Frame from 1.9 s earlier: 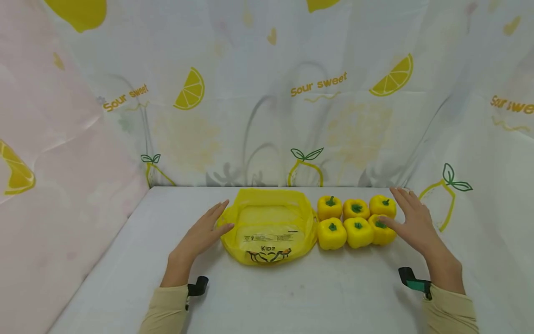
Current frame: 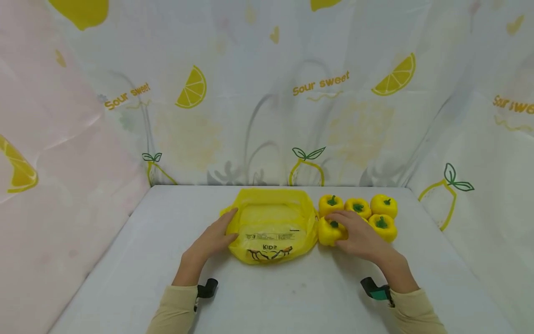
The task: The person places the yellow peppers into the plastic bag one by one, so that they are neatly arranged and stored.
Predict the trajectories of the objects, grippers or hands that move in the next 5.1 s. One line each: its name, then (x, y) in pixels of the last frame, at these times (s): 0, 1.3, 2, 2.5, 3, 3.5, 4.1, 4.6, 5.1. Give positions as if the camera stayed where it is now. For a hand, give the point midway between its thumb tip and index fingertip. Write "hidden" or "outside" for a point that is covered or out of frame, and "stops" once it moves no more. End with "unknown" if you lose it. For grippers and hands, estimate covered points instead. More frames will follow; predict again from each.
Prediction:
yellow bell pepper: (332, 231) (290, 218) (263, 213) (252, 209) stops
right hand: (328, 231) (285, 218) (258, 210) (246, 207) (243, 204) (253, 204) (287, 209) (320, 216) (342, 229)

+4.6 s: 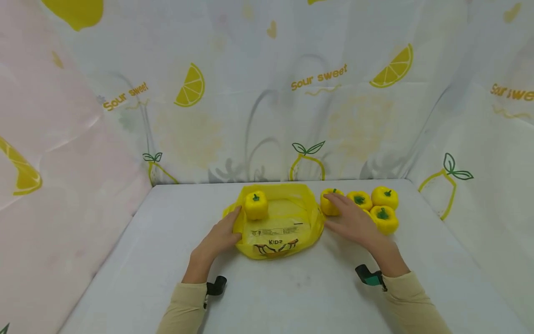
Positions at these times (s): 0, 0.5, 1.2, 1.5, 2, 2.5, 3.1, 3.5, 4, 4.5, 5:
yellow bell pepper: (358, 224) (356, 224) (342, 226) (339, 218) (315, 205) (287, 201) (278, 203) stops
right hand: (322, 210) (344, 222) (342, 226) (338, 218) (313, 206) (286, 201) (277, 203) (279, 201) (295, 194) (321, 191) (326, 198)

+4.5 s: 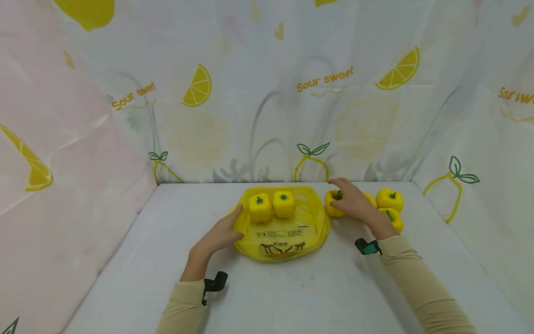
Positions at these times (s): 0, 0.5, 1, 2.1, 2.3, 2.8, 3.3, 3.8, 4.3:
yellow bell pepper: (335, 203) (334, 205) (334, 203) (333, 199) (331, 189) (314, 193) (308, 202) (306, 205) (304, 205)
right hand: (325, 192) (331, 199) (330, 200) (328, 197) (325, 189) (308, 192) (302, 199) (301, 204) (306, 203)

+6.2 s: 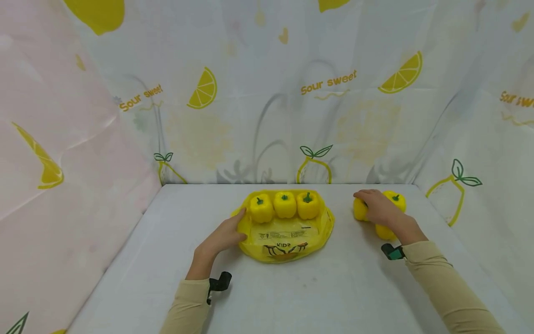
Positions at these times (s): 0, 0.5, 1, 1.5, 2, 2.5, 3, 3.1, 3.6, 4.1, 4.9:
yellow bell pepper: (362, 209) (361, 210) (353, 212) (342, 213) (329, 202) (301, 218) (282, 229) (279, 232) (266, 231) stops
right hand: (357, 205) (354, 208) (346, 210) (338, 210) (320, 202) (293, 217) (275, 230) (272, 232) (260, 231) (257, 231) (303, 214)

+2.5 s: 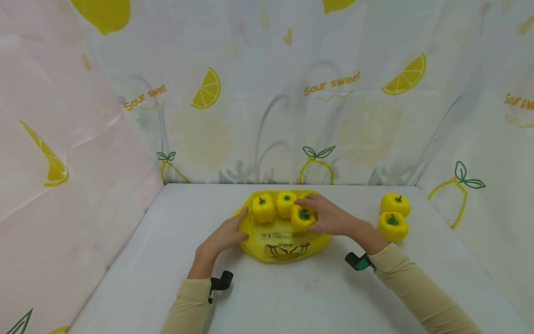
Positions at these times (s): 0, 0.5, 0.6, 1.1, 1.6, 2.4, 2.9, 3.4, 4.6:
yellow bell pepper: (304, 218) (284, 230) (281, 232) (268, 231) stops
right hand: (295, 218) (277, 230) (274, 232) (262, 231) (259, 231) (306, 214) (342, 207) (370, 210) (378, 225)

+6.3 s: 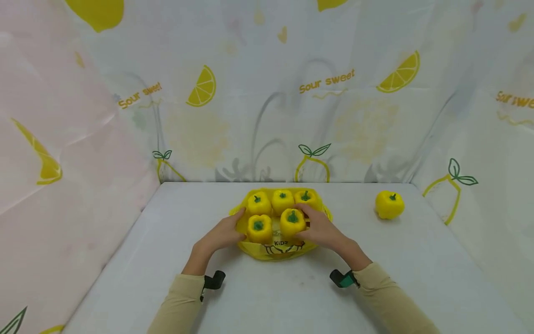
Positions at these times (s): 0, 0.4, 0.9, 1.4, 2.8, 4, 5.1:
yellow bell pepper: (390, 205) (390, 205) (390, 205) (390, 205) (387, 204) (373, 196) (314, 210)
right hand: (287, 221) (281, 225) (284, 225) (310, 212) (379, 193) (367, 191) (307, 209)

